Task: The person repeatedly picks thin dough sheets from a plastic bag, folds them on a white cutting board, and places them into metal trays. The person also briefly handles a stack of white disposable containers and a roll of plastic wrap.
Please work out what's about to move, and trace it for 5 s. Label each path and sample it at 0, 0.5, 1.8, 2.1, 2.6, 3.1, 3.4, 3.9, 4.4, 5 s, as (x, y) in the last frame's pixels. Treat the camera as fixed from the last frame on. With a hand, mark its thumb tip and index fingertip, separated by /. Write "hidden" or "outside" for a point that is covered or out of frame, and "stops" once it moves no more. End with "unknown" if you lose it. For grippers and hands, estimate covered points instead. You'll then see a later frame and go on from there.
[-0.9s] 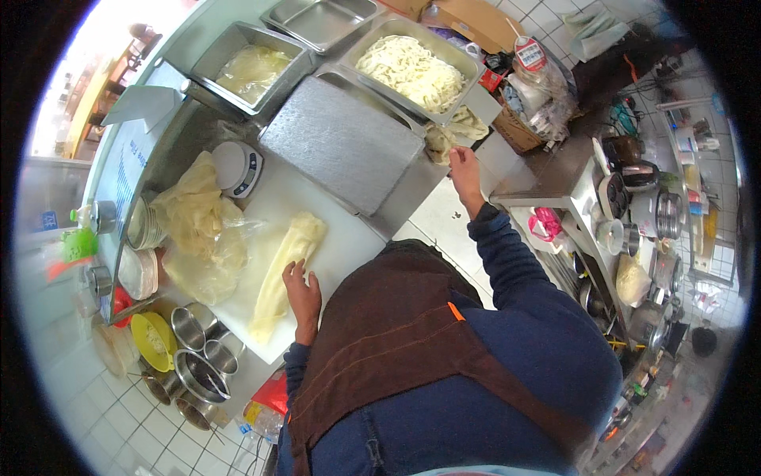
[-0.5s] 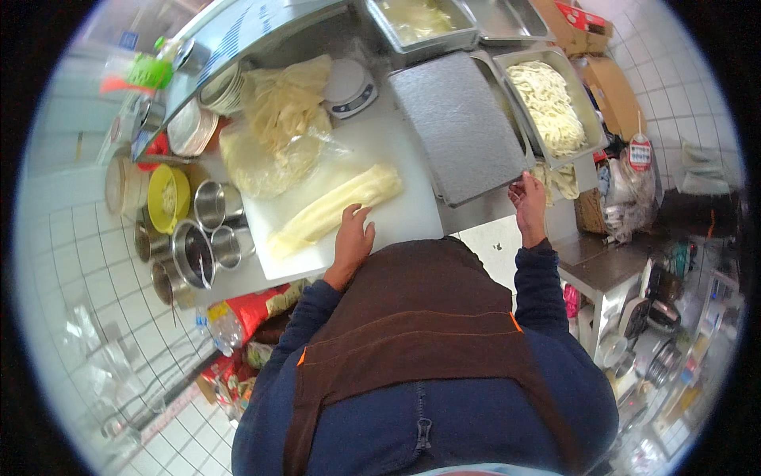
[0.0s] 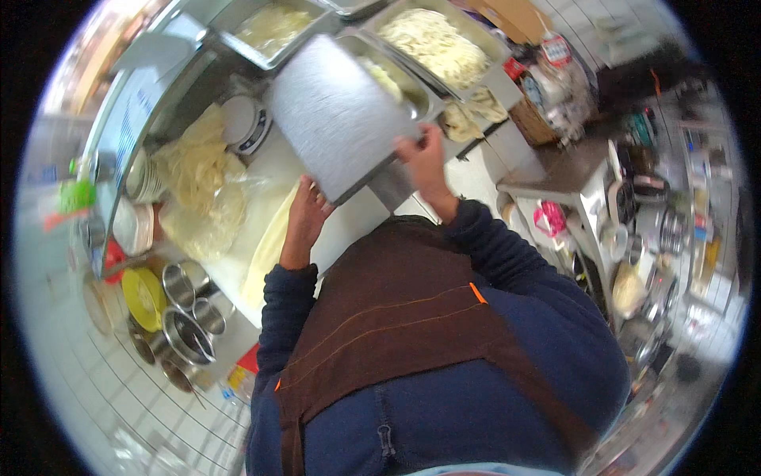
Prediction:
flat grey metal tray: (339, 115) (278, 149) (348, 106) stops
clear plastic bag with dough sheets: (204, 193) (204, 193) (204, 193) (204, 193) (204, 193) (203, 187) (202, 190) (204, 182) (205, 198) (201, 211)
left hand: (305, 181)/(318, 176) (305, 204)/(316, 193) (379, 239)/(377, 234) (421, 265)/(417, 260) (295, 222)/(275, 211) (226, 170)/(218, 159) (251, 158)/(220, 155) (228, 166)/(220, 164) (199, 209)/(200, 203) (206, 219)/(206, 215)
right hand: (396, 142)/(411, 129) (375, 201)/(381, 174) (483, 283)/(478, 276) (507, 284)/(502, 277) (466, 263)/(461, 256) (420, 276)/(418, 272) (403, 272)/(403, 267) (335, 248)/(333, 238) (229, 180)/(235, 172) (205, 216)/(205, 214)

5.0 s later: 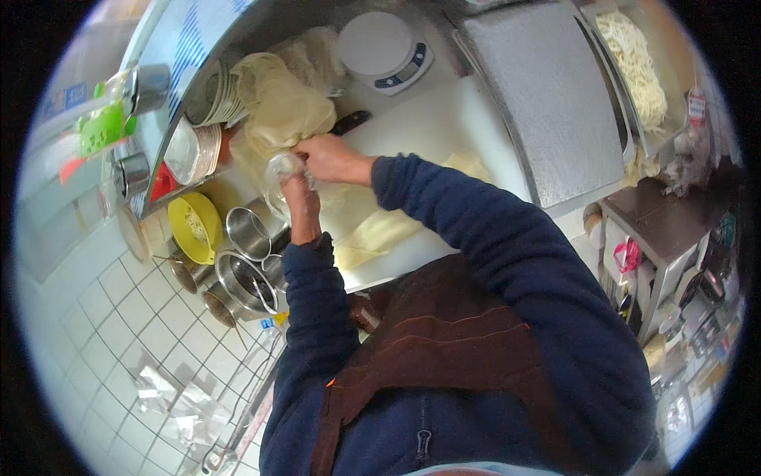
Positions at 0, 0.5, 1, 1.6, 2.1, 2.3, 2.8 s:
clear plastic bag with dough sheets: (289, 140) (297, 125) (297, 116) (308, 129) (319, 138) stops
black-handled cleaver: (345, 124) (333, 144) (322, 162) (517, 236) (523, 229) (524, 224) (502, 218)
long folded dough sheet: (386, 228) (386, 228) (386, 228) (386, 228) (386, 228) (418, 213) (412, 222)
left hand: (300, 158)/(299, 150) (303, 146)/(293, 138) (285, 135)/(278, 128) (372, 152)/(335, 132) (368, 239)/(343, 226) (372, 233)/(354, 224) (372, 245)/(371, 229)
right hand: (304, 159)/(301, 154) (340, 136)/(327, 121) (375, 140)/(377, 129) (528, 247)/(531, 230) (535, 236)/(533, 212) (533, 228)/(534, 207) (527, 223)/(528, 209)

